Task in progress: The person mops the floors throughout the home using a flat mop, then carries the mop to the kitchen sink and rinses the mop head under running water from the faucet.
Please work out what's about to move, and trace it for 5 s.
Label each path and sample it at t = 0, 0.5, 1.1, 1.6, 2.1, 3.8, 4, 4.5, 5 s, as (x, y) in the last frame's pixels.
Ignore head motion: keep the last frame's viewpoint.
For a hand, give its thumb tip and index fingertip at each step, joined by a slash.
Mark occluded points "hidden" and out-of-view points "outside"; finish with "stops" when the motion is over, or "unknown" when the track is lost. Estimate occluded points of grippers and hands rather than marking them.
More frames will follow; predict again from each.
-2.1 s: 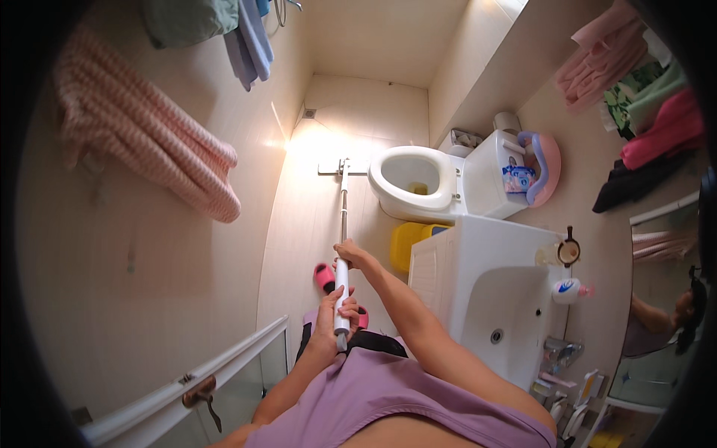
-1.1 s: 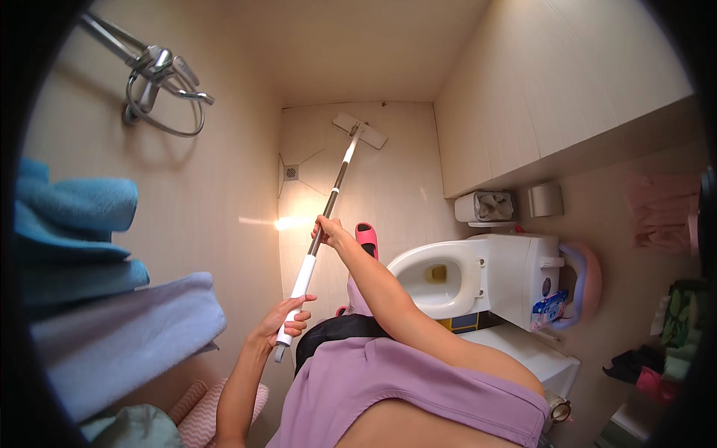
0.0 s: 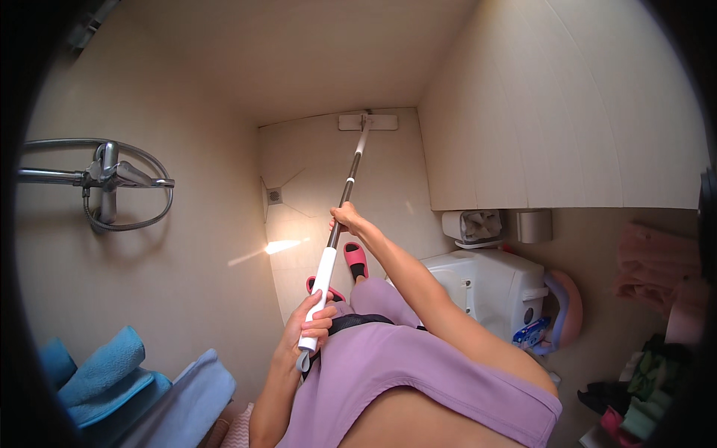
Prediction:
flat mop with white and steel handle: (350, 183) (351, 187) (345, 202) (342, 200) (351, 179) (332, 228) (330, 231) (338, 249) (353, 199)
left hand: (321, 293)/(331, 296) (328, 323)/(333, 318) (317, 343)/(322, 336) (311, 350)/(314, 341) (327, 307)/(330, 302) (291, 402)/(293, 390) unknown
right hand: (335, 210)/(337, 213) (333, 221)/(335, 224) (327, 234)/(330, 237) (322, 236)/(325, 241) (332, 209)/(334, 214) (309, 273)/(308, 276) (313, 259)/(312, 264) (324, 263)/(322, 265) (343, 207)/(340, 211)

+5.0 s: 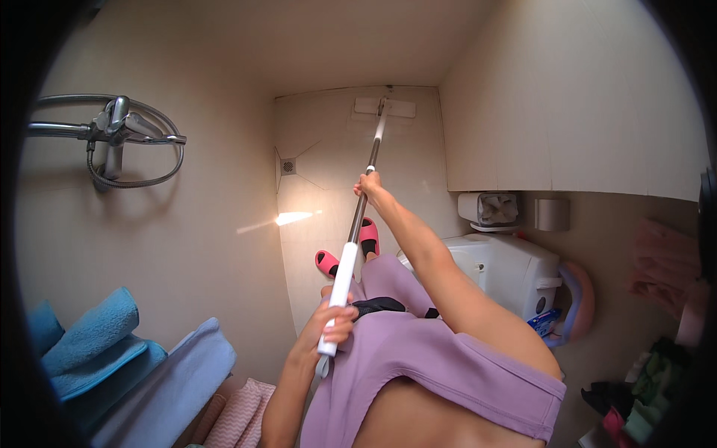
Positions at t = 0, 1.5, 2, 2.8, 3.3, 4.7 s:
flat mop with white and steel handle: (371, 168) (356, 205) (353, 171) (296, 248) (282, 274) (306, 258)
left hand: (342, 315)/(346, 306) (319, 371)/(323, 358) (311, 346)/(317, 331) (266, 430)/(264, 409) (257, 439)/(247, 416) (303, 268)/(296, 268)
right hand: (357, 180)/(354, 183) (338, 226)/(339, 229) (344, 181)/(344, 188) (303, 204)/(303, 210) (290, 228)/(295, 234) (298, 267)/(300, 274)

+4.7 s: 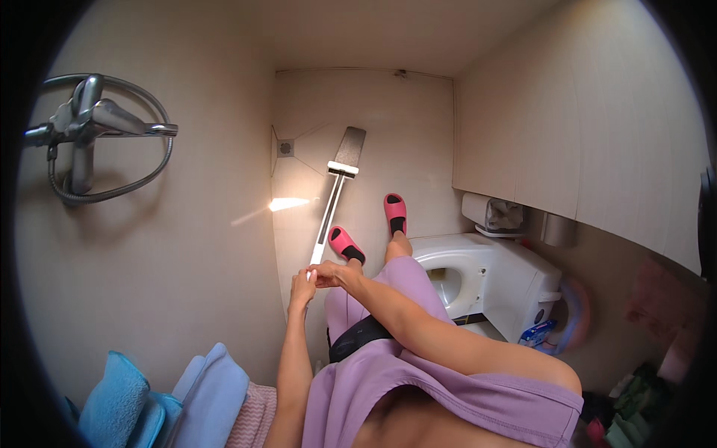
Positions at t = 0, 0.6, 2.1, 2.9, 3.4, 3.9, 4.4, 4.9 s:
flat mop with white and steel handle: (317, 255) (340, 242) (355, 296) (337, 300) (347, 299) (363, 293) (358, 299) (374, 305)
left hand: (315, 267)/(306, 265) (335, 264)/(333, 274) (346, 433)/(339, 430) (322, 406)/(322, 406) (339, 404)/(342, 409) (358, 403)/(361, 411) (351, 396)/(353, 401) (367, 394)/(370, 397)
right hand: (307, 265)/(309, 272) (329, 239)/(329, 246) (470, 92)/(468, 92) (517, 194)/(515, 194) (537, 224)/(536, 226) (545, 222)/(545, 224) (535, 230)/(536, 232) (531, 224)/(532, 224)

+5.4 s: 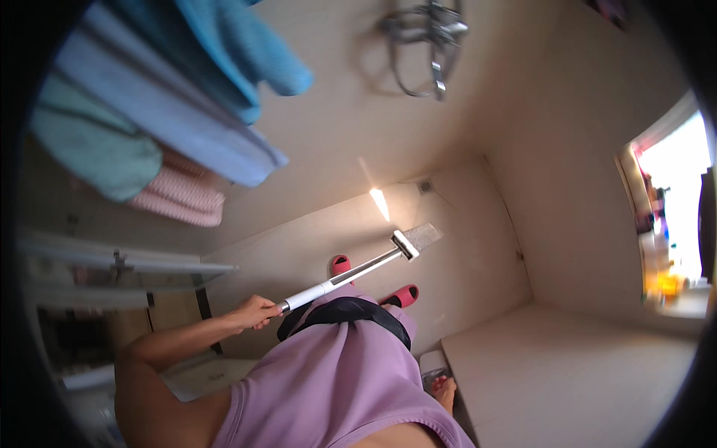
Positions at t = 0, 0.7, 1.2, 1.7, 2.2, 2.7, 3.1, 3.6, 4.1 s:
flat mop with white and steel handle: (319, 290) (240, 315) (223, 339) (198, 347) (162, 346) (140, 343) (132, 346) (124, 342) (119, 339)
left hand: (278, 307)/(277, 315) (240, 330)/(243, 336) (234, 353)/(237, 355) (204, 357)/(209, 357) (164, 354)/(168, 354) (141, 347)/(143, 347) (133, 350)/(134, 350) (124, 346)/(126, 347) (120, 347)/(120, 348)
right hand: (451, 372)/(444, 374) (396, 215)/(392, 216) (243, 207)/(243, 206) (220, 224)/(223, 228) (191, 273)/(194, 275) (154, 286)/(156, 287) (144, 296)/(145, 297) (133, 306)/(134, 307) (131, 314)/(131, 314)

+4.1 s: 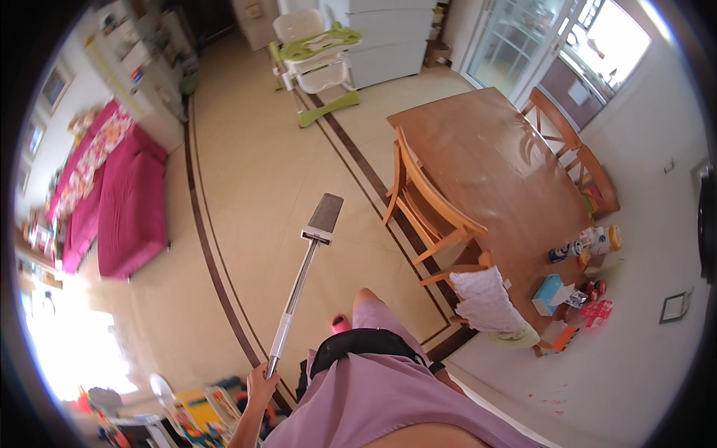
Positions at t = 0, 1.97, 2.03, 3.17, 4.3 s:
flat mop with white and steel handle: (285, 319) (484, 53) (494, 54) (572, 77) (582, 75)
left hand: (277, 373)/(274, 373) (467, 43)/(467, 45) (478, 45)/(477, 47) (566, 73)/(565, 75) (581, 70)/(580, 71)
right hand: (426, 360)/(426, 365) (452, 128)/(448, 129) (461, 126)/(457, 126) (577, 123)/(575, 122) (596, 108)/(594, 107)

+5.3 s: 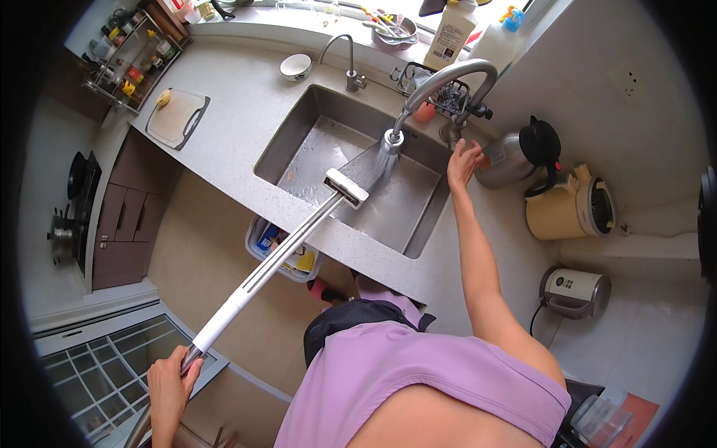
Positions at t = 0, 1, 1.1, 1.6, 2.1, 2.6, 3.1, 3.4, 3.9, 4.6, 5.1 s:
flat mop with white and steel handle: (237, 300) (242, 306) (242, 306) (244, 308) (245, 307) (244, 307) (247, 309) (245, 307) (278, 301) (248, 302) (267, 317)
left hand: (197, 363)/(184, 365) (206, 367)/(195, 366) (206, 368)/(195, 366) (209, 368)/(198, 366) (210, 368)/(198, 368) (210, 367)/(197, 368) (212, 368)/(201, 369) (210, 367)/(201, 369) (214, 417)/(207, 421) (213, 370)/(209, 365) (223, 426)/(214, 411)
right hand: (455, 136)/(465, 135) (375, 145)/(381, 129) (373, 149)/(378, 134) (378, 149)/(383, 135) (381, 147)/(389, 133) (373, 152)/(378, 137) (372, 154)/(385, 137) (252, 284)/(247, 298) (331, 205)/(334, 208) (240, 275)/(244, 281) (325, 204)/(328, 211)

